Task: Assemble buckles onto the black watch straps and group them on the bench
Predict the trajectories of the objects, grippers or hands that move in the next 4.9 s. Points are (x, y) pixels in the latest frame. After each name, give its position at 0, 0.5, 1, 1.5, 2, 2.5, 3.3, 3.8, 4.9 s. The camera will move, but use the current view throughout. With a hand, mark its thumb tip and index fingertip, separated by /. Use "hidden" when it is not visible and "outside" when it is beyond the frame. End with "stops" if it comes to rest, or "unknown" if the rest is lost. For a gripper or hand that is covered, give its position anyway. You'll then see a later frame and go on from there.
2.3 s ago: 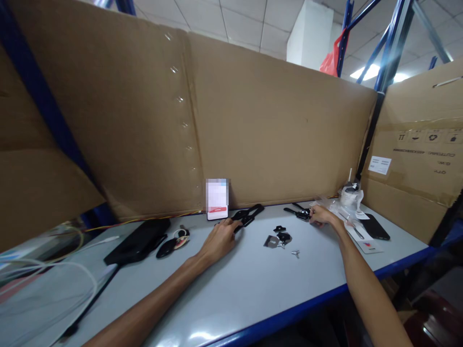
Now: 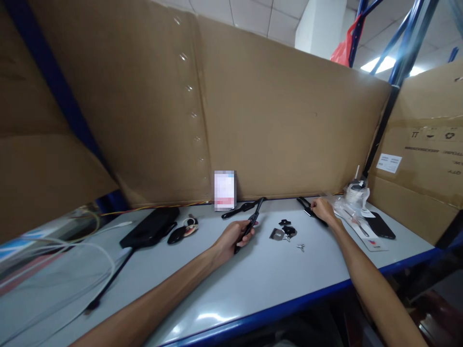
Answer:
gray square watch plate: (277, 234) (277, 234) (277, 234) (277, 234) (277, 234) (277, 234) (274, 234) (275, 231) (262, 223)
left hand: (252, 223)/(257, 225) (253, 224)/(253, 223) (254, 225)/(251, 224) (255, 225)/(251, 225) (255, 224)/(250, 225) (254, 224)/(254, 225) (261, 225)/(259, 229) (258, 217)/(259, 227) (260, 217)/(260, 228)
right hand: (314, 209)/(311, 209) (314, 202)/(312, 203) (320, 199)/(318, 200) (322, 204)/(319, 204) (315, 206)/(317, 206) (317, 200)/(318, 199) (274, 239)/(277, 232) (275, 239)/(274, 235) (265, 221)/(271, 226)

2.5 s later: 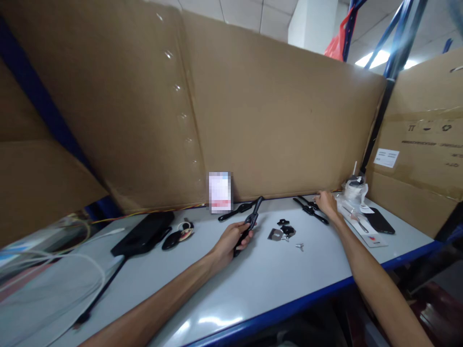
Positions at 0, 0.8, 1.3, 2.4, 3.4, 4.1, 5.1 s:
black smartwatch with strap: (251, 221) (255, 222) (255, 219) (257, 222) (259, 224) (260, 227) (261, 227)
gray square watch plate: (275, 234) (272, 235) (273, 233) (259, 225) (257, 222) (259, 224) (257, 227)
black watch back cover: (288, 230) (288, 230) (288, 230) (288, 230) (288, 230) (286, 228) (263, 227)
left hand: (252, 226)/(252, 227) (259, 227)/(257, 231) (256, 219)/(257, 229) (257, 219)/(257, 229) (260, 224)/(253, 233) (261, 227)/(256, 236) (263, 225)/(262, 233)
right hand: (315, 199)/(316, 198) (273, 241)/(275, 233) (273, 240)/(272, 236) (263, 223)/(269, 227) (286, 209)/(286, 213) (289, 233)/(283, 228) (265, 222)/(273, 229)

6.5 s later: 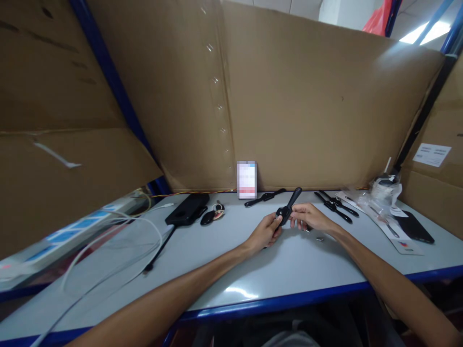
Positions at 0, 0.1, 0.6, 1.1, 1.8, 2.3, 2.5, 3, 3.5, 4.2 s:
small silver metal fastener: (307, 231) (307, 231) (307, 231) (307, 231) (305, 226) (287, 210) (280, 209) (278, 214) (279, 215) hidden
right hand: (290, 215)/(291, 220) (290, 215)/(291, 220) (290, 216)/(292, 220) (311, 221)/(312, 221) (309, 230)/(308, 232) (287, 211)/(289, 212) (279, 207)/(280, 209) (279, 211)/(280, 214) (281, 212)/(280, 214) (283, 216)/(278, 217)

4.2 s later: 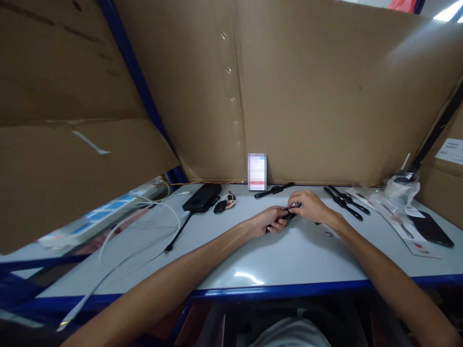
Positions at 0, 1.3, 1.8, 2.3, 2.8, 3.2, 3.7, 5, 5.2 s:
right hand: (292, 209)/(287, 209) (295, 209)/(287, 214) (294, 207)/(288, 213) (293, 208)/(290, 209) (291, 205)/(286, 201) (293, 204)/(292, 207) (291, 210)/(294, 211) (289, 207)/(295, 214) (290, 207)/(300, 215)

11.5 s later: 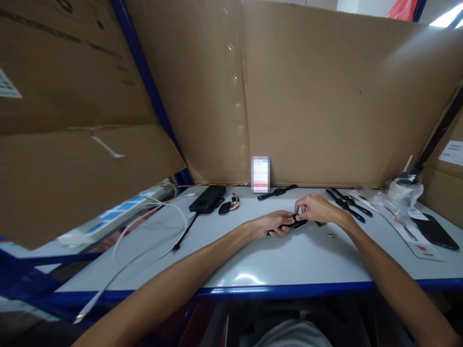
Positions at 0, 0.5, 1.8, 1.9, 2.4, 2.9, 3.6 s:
right hand: (298, 219)/(296, 216) (297, 219)/(298, 216) (308, 220)/(307, 220) (308, 220)/(308, 221) (308, 220)/(308, 221) (307, 225)/(314, 224) (309, 196)/(312, 205)

